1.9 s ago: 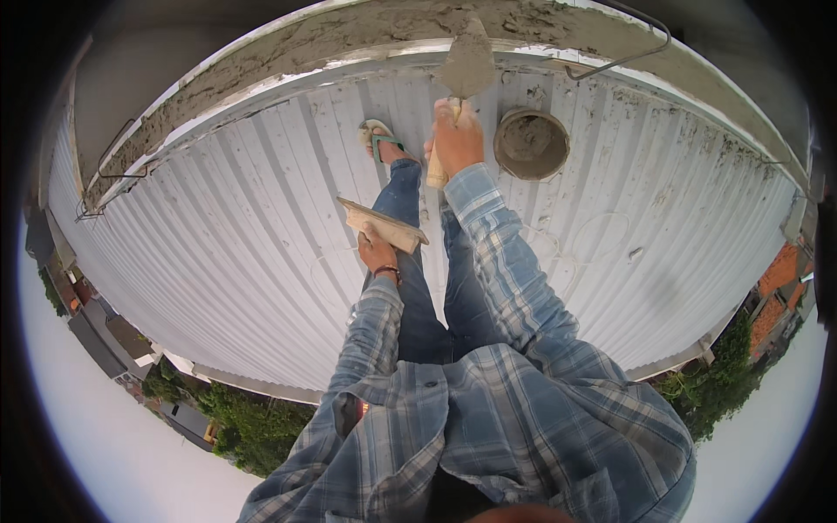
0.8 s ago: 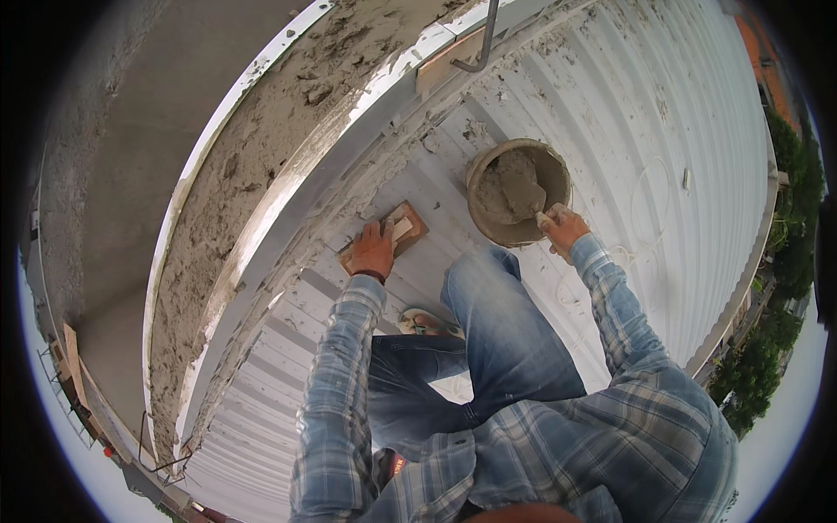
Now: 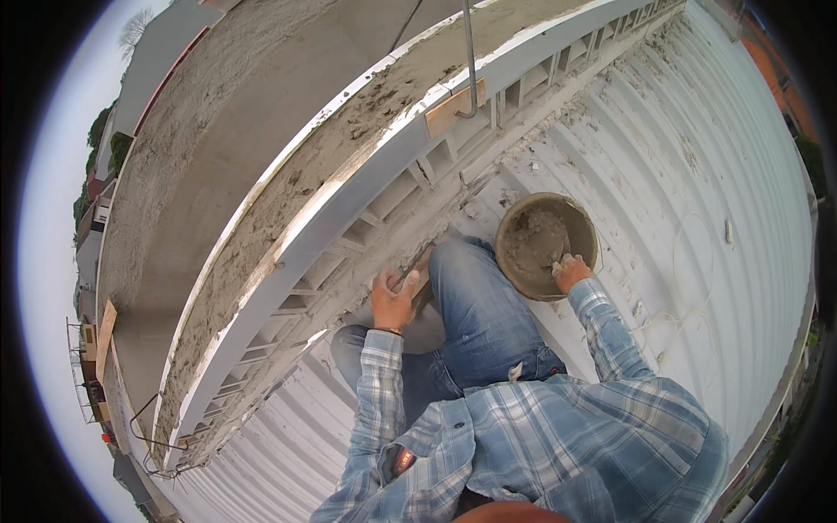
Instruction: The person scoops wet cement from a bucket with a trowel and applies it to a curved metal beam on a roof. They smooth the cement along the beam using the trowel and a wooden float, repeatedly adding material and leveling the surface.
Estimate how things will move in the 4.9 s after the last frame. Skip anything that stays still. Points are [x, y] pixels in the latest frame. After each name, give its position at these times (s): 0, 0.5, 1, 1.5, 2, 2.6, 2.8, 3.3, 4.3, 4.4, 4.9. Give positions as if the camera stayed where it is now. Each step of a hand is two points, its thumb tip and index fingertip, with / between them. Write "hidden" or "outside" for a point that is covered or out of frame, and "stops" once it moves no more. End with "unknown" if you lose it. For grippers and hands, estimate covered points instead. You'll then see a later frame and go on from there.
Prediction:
left hand: [417, 280]/[390, 267] [431, 106]/[426, 124] [429, 105]/[435, 112] [433, 109]/[440, 119] [433, 114]/[437, 127] stops
right hand: [555, 267]/[564, 263] [470, 117]/[493, 98] [446, 97]/[458, 101] [445, 100]/[461, 103] [443, 103]/[461, 104] [445, 103]/[458, 103] [448, 105]/[464, 101] [445, 106]/[460, 100] [495, 79]/[469, 95] [486, 76]/[469, 93] [472, 80]/[467, 90]

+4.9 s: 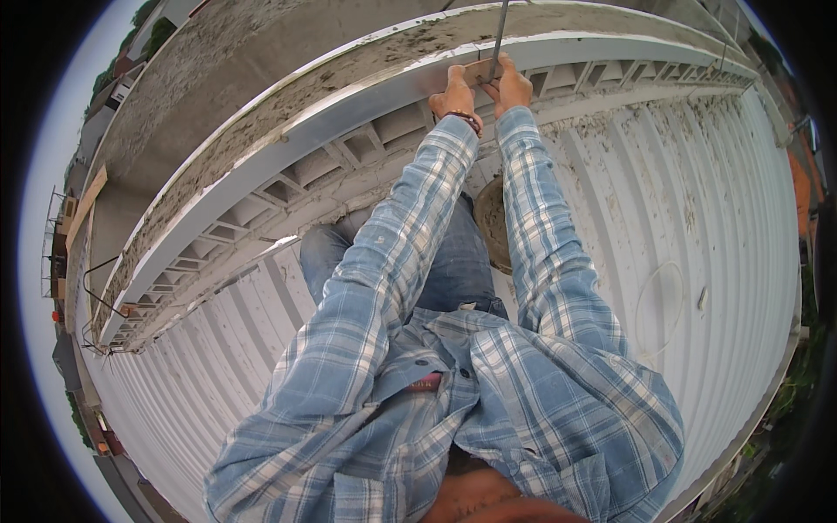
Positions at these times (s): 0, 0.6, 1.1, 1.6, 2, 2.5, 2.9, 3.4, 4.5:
left hand: [459, 69]/[456, 82] [467, 68]/[451, 90] [340, 208]/[355, 224] [368, 289]/[363, 297] [383, 371]/[390, 385] [272, 148]/[281, 157] [422, 47]/[422, 57] [462, 42]/[453, 67] [464, 45]/[459, 72]
right hand: [502, 55]/[496, 63] [508, 53]/[501, 61] [542, 160]/[538, 158] [429, 317]/[430, 312] [413, 402]/[428, 401] [635, 182]/[601, 210] [579, 87]/[572, 109] [579, 58]/[577, 93] outside/[519, 2]

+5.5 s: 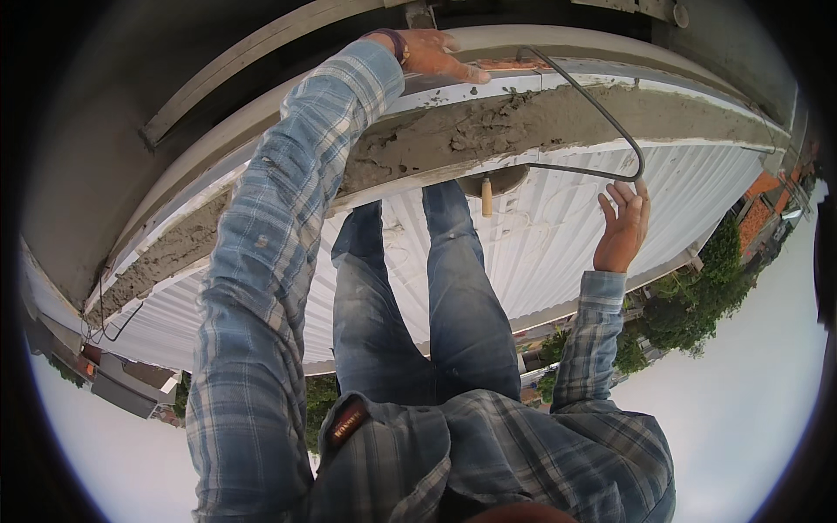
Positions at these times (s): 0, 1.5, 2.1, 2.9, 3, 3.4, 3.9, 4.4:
pointed trowel with wooden handle: [487, 190] [487, 190] [507, 192] [474, 181] [477, 187] [522, 246] [489, 173] [527, 193]
left hand: [486, 84]/[452, 49] [341, 290]/[324, 268] [381, 298]/[364, 290] [394, 296]/[376, 288] [393, 293]/[375, 285] [391, 278]/[370, 269] [390, 273]/[368, 264] [382, 280]/[362, 272]
right hand: [638, 194]/[633, 177] [497, 218]/[504, 213] [497, 193]/[503, 185] [458, 186]/[459, 184] [461, 193]/[462, 189] [515, 247]/[516, 245] [503, 183]/[513, 159] [518, 190]/[523, 189]

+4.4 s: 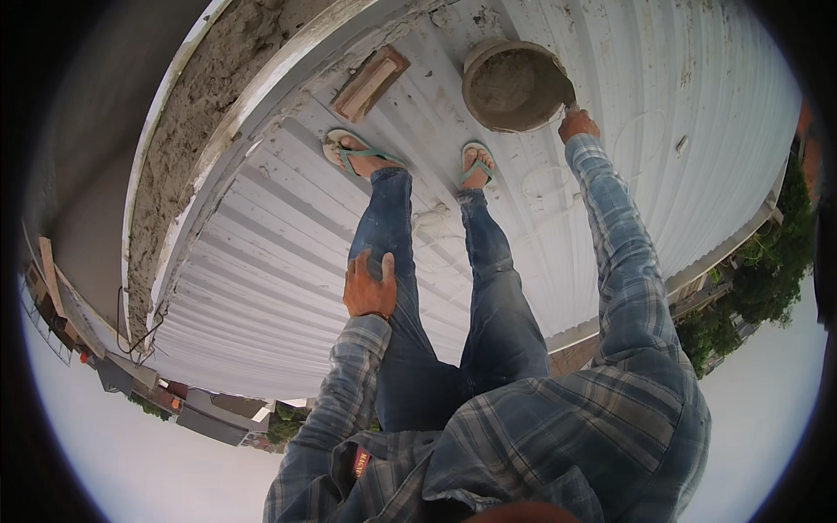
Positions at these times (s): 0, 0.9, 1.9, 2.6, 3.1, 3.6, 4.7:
pointed trowel with wooden handle: [570, 105] [497, 106] outside [292, 94] [245, 77] [376, 8] [237, 129]
left hand: [390, 258]/[366, 253] [391, 263]/[366, 257] [394, 250]/[371, 248] [385, 245]/[365, 245] [393, 239]/[371, 240] [389, 239]/[370, 242] [394, 247]/[375, 249]
right hand: [562, 115]/[569, 114] [482, 123]/[485, 124] [531, 42]/outside [315, 111]/[338, 106] [269, 105]/[302, 82] [397, 25]/[380, 47] [282, 158]/[297, 116]

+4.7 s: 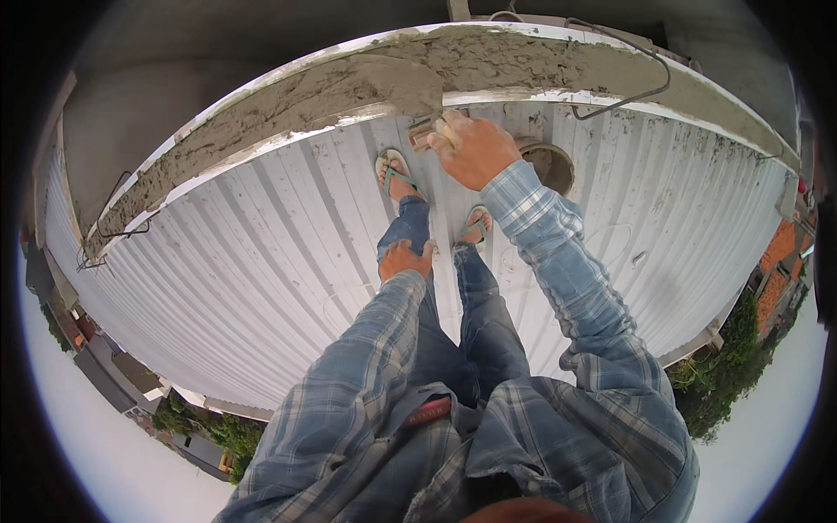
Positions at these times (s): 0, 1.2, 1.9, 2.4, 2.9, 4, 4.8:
pointed trowel with wooden handle: [425, 105] [576, 111] [519, 109] [528, 97] [451, 98] [551, 127] [489, 100]
right hand: [442, 141]/[453, 123] [575, 123]/[564, 125] [523, 126]/[511, 132] [542, 110]/[527, 118] [472, 113]/[458, 125] [535, 155]/[541, 159] [487, 131]/[499, 130]

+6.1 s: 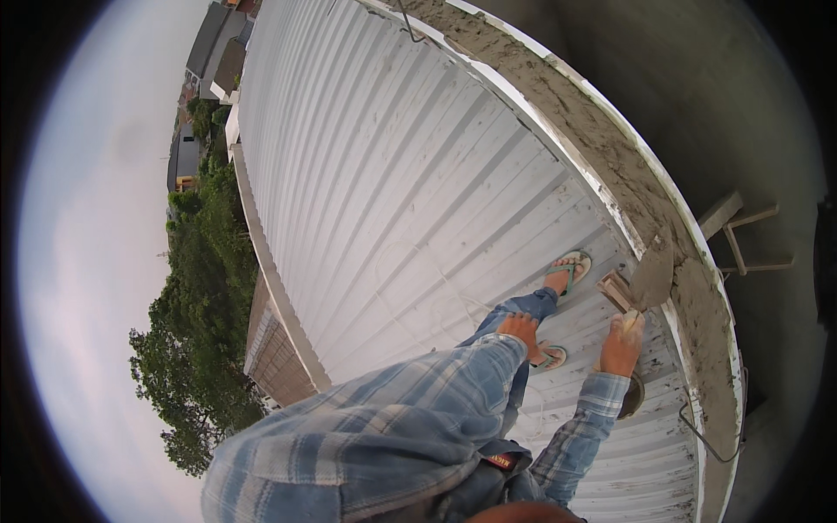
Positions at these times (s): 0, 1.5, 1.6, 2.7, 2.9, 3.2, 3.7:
pointed trowel with wooden handle: [643, 295] [497, 91] [491, 60] outside outside stops
left hand: [545, 345]/[530, 325] [397, 171]/[414, 176] [397, 135]/[417, 140] [427, 35]/[454, 41] [425, 33]/[452, 36] [429, 38]/[450, 40] [434, 39]/[450, 42]
right hand: [619, 317]/[635, 310] [484, 105]/[494, 111] [478, 64]/[495, 74] outside outside outside outside

